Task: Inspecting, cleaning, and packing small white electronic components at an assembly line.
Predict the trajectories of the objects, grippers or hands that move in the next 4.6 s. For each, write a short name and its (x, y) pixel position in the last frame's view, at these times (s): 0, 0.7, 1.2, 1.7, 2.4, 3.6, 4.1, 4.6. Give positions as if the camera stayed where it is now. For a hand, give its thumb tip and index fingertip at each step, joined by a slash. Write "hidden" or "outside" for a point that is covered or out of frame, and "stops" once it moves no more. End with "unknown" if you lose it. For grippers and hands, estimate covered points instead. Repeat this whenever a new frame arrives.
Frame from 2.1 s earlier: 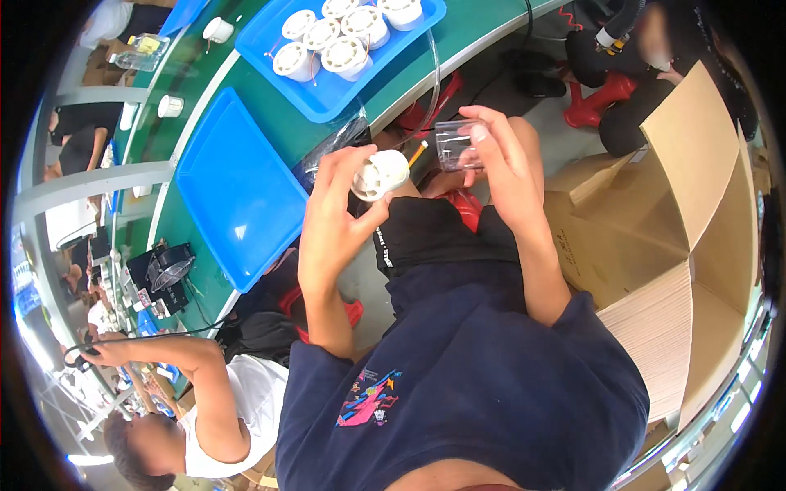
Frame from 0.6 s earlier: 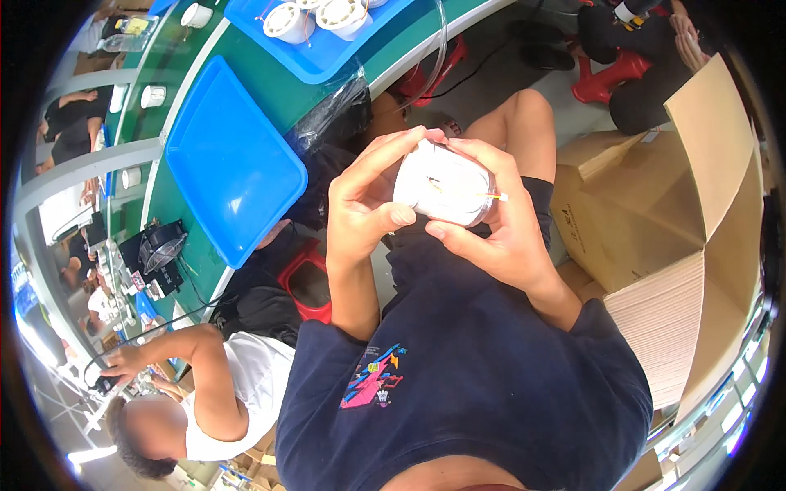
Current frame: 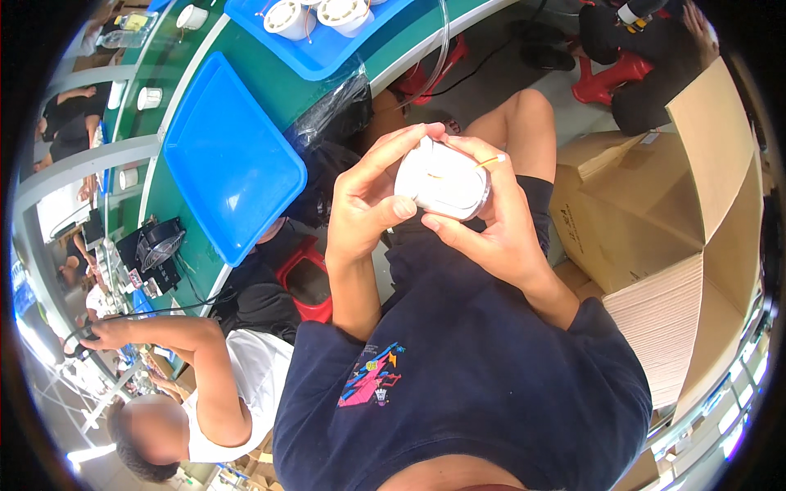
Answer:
white cylindrical component with wire: (438, 180) (411, 139) (415, 121) (380, 105) (375, 107) outside (186, 2) (188, 6)
clear plastic cover: (457, 188) (414, 141) (416, 125) (382, 108) (378, 108) outside (187, 2) (188, 6)
left hand: (416, 213)/(422, 129) (335, 107)/(423, 104) (342, 144)/(389, 66) (412, 162)/(348, 76) (392, 142)/(350, 70) (421, 179)/(420, 168) (423, 174)/(418, 179) (233, 86)/(204, 73)
right hand: (432, 224)/(455, 140) (396, 192)/(437, 96) (427, 173)/(426, 72) (442, 114)/(371, 93) (408, 122)/(400, 83) (192, 6)/outside (177, 27)/(173, 8) unknown

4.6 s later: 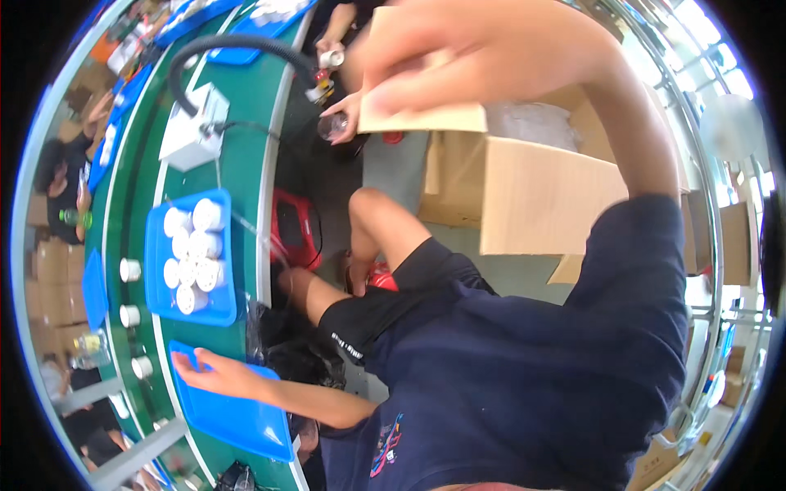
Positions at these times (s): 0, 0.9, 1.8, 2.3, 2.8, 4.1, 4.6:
white cylindrical component with wire: hidden (166, 358) (337, 127) (353, 121) (325, 162) (335, 278) (324, 271)
clear plastic cover: hidden hidden (510, 293) (421, 301) (393, 196) (340, 195) (385, 247)
left hand: (198, 351)/(177, 353) (151, 375)/(154, 363) (325, 121)/(345, 115) (366, 120)/(345, 106) (311, 161)/(323, 155) (314, 279)/(322, 259) (344, 279)/(319, 250)
right hand: (383, 105)/(403, 105) (520, 125)/(517, 106) (546, 319)/(488, 259) (433, 319)/(397, 283) (398, 174)/(388, 183) (346, 177)/(344, 183) (377, 223)/(386, 252)

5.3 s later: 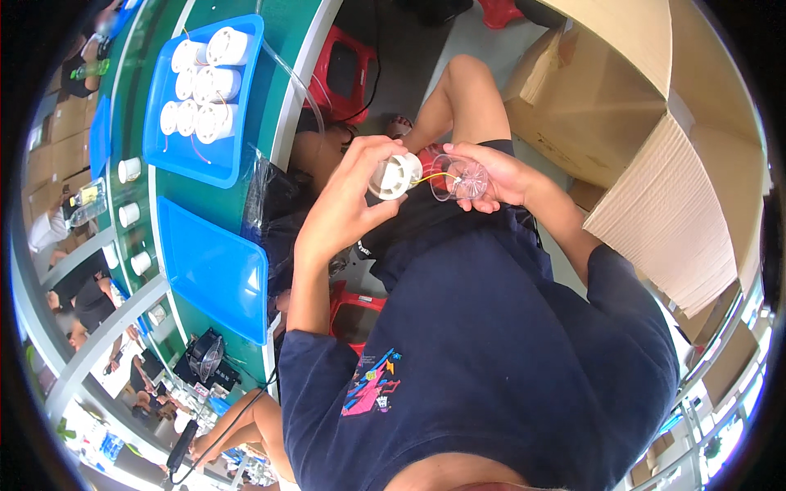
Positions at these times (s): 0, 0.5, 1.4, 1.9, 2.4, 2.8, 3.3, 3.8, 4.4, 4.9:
white cylindrical component with wire: (395, 176) (408, 185) (427, 193) (380, 177) (362, 193) (362, 194) (359, 194) (361, 192) (355, 202) (347, 207)
clear plastic cover: (458, 178) (460, 182) (461, 197) (412, 185) (377, 196) (375, 196) (368, 196) (365, 194) (357, 203) (348, 207)
left hand: (399, 203)/(408, 153) (412, 211)/(420, 159) (432, 228)/(428, 163) (355, 195)/(366, 125) (322, 225)/(349, 142) (324, 224)/(352, 141) (324, 221)/(352, 149) (321, 181)/(364, 131) (260, 233)/(339, 166) (254, 227)/(334, 176)
right hand: (452, 145)/(457, 187) (449, 146)/(451, 193) (459, 148)/(423, 201) (391, 224)/(399, 135) (377, 236)/(372, 143) (377, 235)/(370, 146) (370, 234)/(365, 148) (354, 231)/(355, 136) (362, 243)/(359, 153) (368, 242)/(356, 166)

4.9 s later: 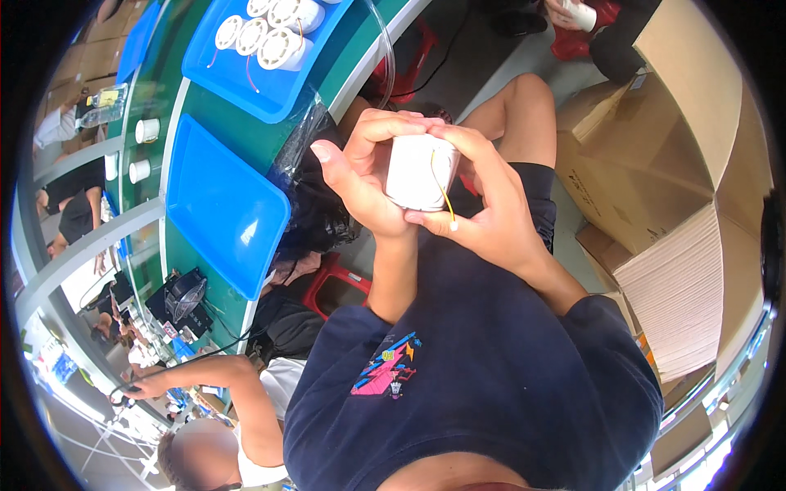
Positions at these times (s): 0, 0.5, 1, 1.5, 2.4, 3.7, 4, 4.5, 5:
white cylindrical component with wire: (421, 172) (446, 140) (451, 147) (447, 159) (470, 171) (300, 217) (148, 104) (165, 66) (149, 86)
clear plastic cover: (422, 173) (446, 143) (452, 149) (447, 161) (471, 172) (300, 217) (148, 104) (165, 66) (149, 86)
left hand: (307, 163)/(418, 136) (458, 210)/(417, 101) (460, 197)/(427, 111) (452, 198)/(430, 124) (494, 197)/(484, 132) (389, 156)/(377, 148) (293, 137)/(290, 135) (282, 201)/(282, 204) (376, 160)/(368, 158)
right hand: (427, 216)/(441, 134) (460, 189)/(474, 95) (465, 195)/(466, 101) (474, 193)/(466, 106) (450, 199)/(440, 163) (338, 163)/(305, 160) (145, 96)/(146, 83) (176, 65)/(162, 53) (215, 27)/(229, 7)

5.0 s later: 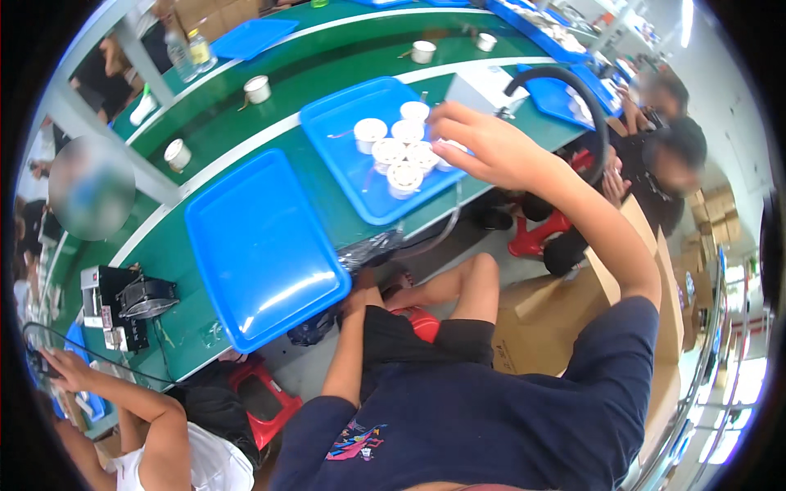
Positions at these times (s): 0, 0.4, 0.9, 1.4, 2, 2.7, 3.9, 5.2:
white cylindrical component with wire: (404, 179) (404, 179) (398, 173) (386, 175) (375, 183) (501, 216) (521, 217) (542, 217)
left hand: (361, 287)/(351, 283) (407, 298)/(401, 285) (396, 184)/(376, 163) (393, 174)/(362, 160) (386, 179)/(354, 164) (490, 197)/(504, 195) (523, 200)/(527, 208) (554, 228)/(543, 216)
right hand: (444, 150)/(443, 140) (637, 264)/(638, 264) (610, 345)/(617, 335) (601, 337)/(609, 322) (608, 336)/(618, 319) (643, 297)/(656, 287) (635, 295)/(647, 282) (635, 297)/(645, 286)

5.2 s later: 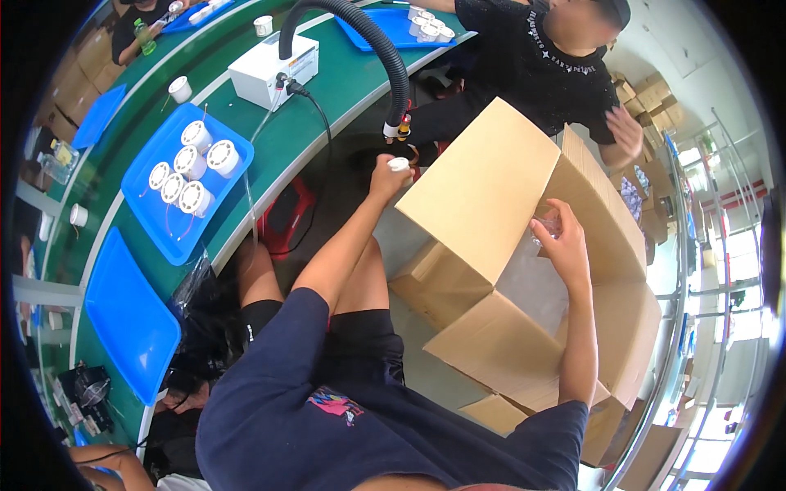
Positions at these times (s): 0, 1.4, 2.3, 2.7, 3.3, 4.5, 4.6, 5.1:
white cylindrical component with wire: (398, 164) (274, 339) (276, 332) (278, 329) (274, 321) (263, 303) (262, 302) (256, 302)
clear plastic cover: (548, 225) (400, 185) (383, 168) (392, 170) (323, 243) (297, 285) (298, 288) (286, 297)
left hand: (415, 171)/(401, 161) (259, 328)/(275, 323) (262, 323)/(279, 317) (264, 320)/(281, 315) (255, 310)/(278, 305) (272, 316)/(254, 285) (269, 316)/(251, 282) (250, 317)/(243, 283)
right hand: (535, 224)/(551, 204) (416, 174)/(403, 172) (373, 164)/(397, 158) (407, 159)/(395, 163) (332, 232)/(325, 237) (291, 305)/(291, 262) (291, 309)/(291, 265) (279, 319)/(282, 269)

